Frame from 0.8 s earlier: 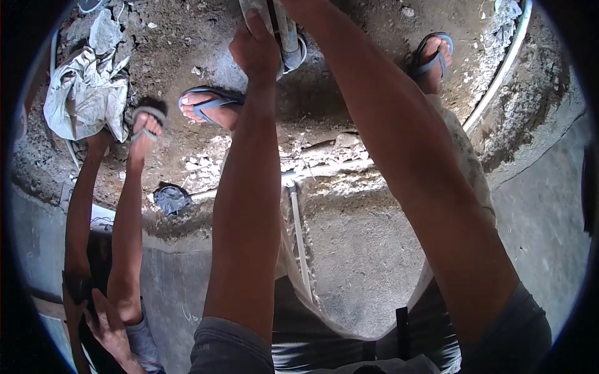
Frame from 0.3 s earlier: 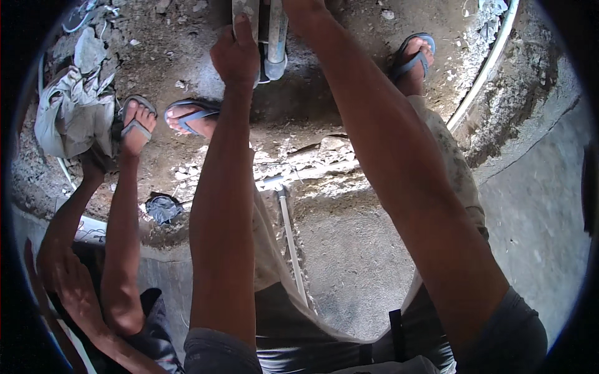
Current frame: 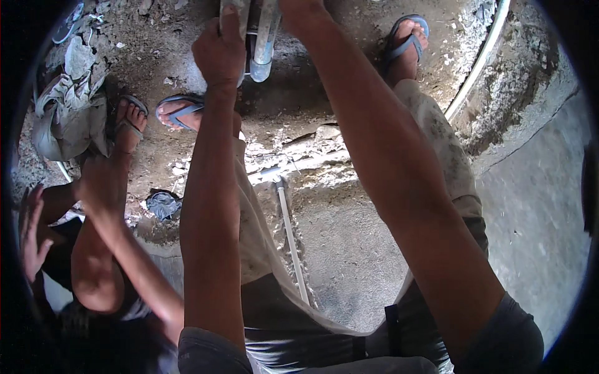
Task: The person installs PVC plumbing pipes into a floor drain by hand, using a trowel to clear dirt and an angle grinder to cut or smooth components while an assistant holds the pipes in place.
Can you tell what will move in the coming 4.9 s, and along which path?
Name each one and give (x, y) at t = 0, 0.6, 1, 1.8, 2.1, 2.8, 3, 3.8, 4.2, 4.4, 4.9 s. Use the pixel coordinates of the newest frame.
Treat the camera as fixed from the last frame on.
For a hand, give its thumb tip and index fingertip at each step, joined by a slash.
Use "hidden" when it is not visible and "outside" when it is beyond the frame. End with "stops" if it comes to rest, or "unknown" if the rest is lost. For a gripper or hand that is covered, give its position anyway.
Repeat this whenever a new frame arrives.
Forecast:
white double PVC pipe assembly with grey elbows: (255, 11) (233, 33) (269, 4) (234, 19) (232, 19) (222, 39) (236, 39) (252, 37) (260, 30) (251, 31) outside
left hand: (229, 12)/(229, 24) (211, 25)/(218, 41) (217, 21)/(230, 34) (211, 28)/(228, 45) (201, 22)/(218, 39) (183, 30)/(210, 40) (193, 33)/(217, 44) outside/(221, 17) outside/(231, 24) outside/(248, 12) (204, 14)/(218, 30)

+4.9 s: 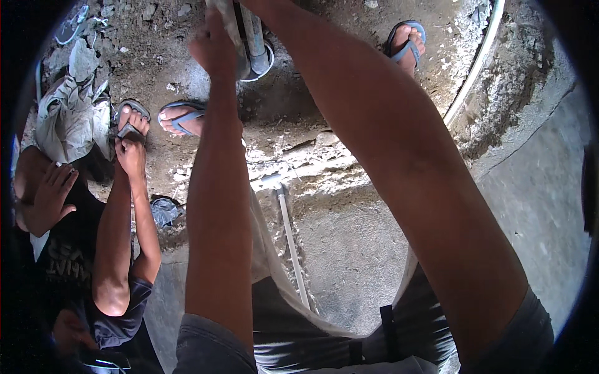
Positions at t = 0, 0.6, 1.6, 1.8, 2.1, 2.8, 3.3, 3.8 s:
white double PVC pipe assembly with grey elbows: (239, 21) (210, 20) (134, 20) (134, 16) (139, 11) outside outside (172, 7)
left hand: (178, 49)/(194, 61) (195, 37)/(205, 50) (185, 59)/(185, 68) (184, 60)/(185, 68) (184, 52)/(188, 58) (197, 27)/(196, 43) (202, 28)/(196, 44) (211, 35)/(192, 49)
right hand: (185, 2)/(202, 11) outside (150, 19)/(179, 18) (155, 28)/(181, 19) (142, 13)/(169, 10) outside outside (231, 3)/outside

